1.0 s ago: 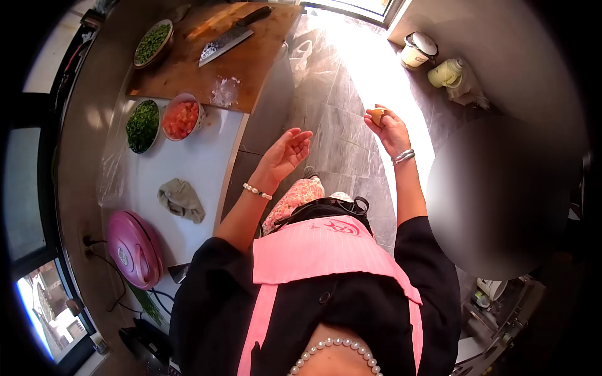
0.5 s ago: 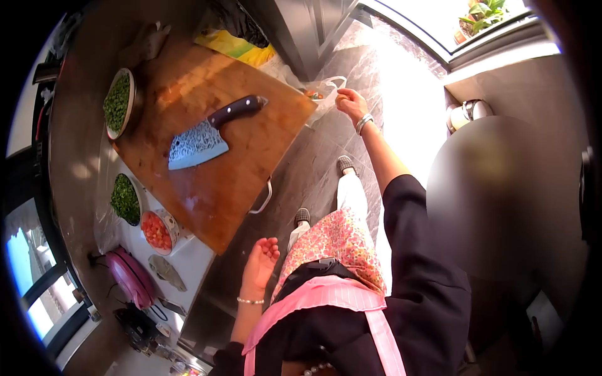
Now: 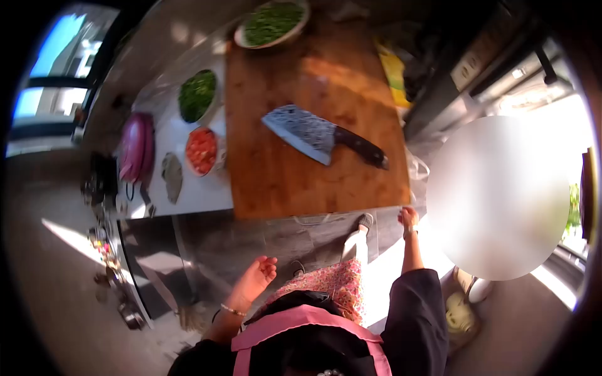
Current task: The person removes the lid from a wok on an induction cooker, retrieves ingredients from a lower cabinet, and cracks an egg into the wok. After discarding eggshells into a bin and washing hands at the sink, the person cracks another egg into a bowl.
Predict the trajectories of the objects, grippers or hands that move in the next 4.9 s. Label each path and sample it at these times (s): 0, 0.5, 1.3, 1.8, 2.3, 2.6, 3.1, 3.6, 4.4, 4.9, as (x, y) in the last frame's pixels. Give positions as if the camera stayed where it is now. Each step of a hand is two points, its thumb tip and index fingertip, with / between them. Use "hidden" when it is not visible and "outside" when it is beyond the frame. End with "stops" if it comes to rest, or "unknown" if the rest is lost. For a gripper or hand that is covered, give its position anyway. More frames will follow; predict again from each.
left hand: (259, 260)/(264, 259) (187, 332)/(186, 330) outside outside outside outside outside outside outside outside
right hand: (403, 209)/(401, 207) (244, 258)/(245, 256) (220, 362)/(222, 362) (231, 375)/(233, 375) outside outside outside outside outside outside

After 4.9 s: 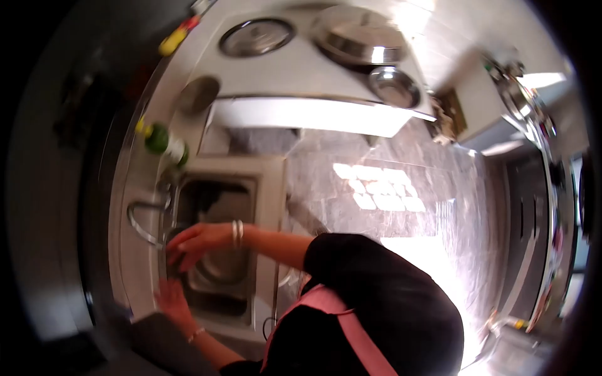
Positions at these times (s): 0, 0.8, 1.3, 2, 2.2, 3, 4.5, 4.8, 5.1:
left hand: (160, 295)/(158, 286) (442, 192)/(443, 192) (511, 164)/(511, 163) (558, 213)/(559, 212) (560, 223)/(560, 222) (551, 259)/(551, 258) unknown
right hand: (189, 253)/(181, 257) (484, 223)/(486, 230) (523, 258)/(523, 262) (550, 261)/(549, 262) (555, 258)/(554, 260) (555, 260)/(555, 259) unknown

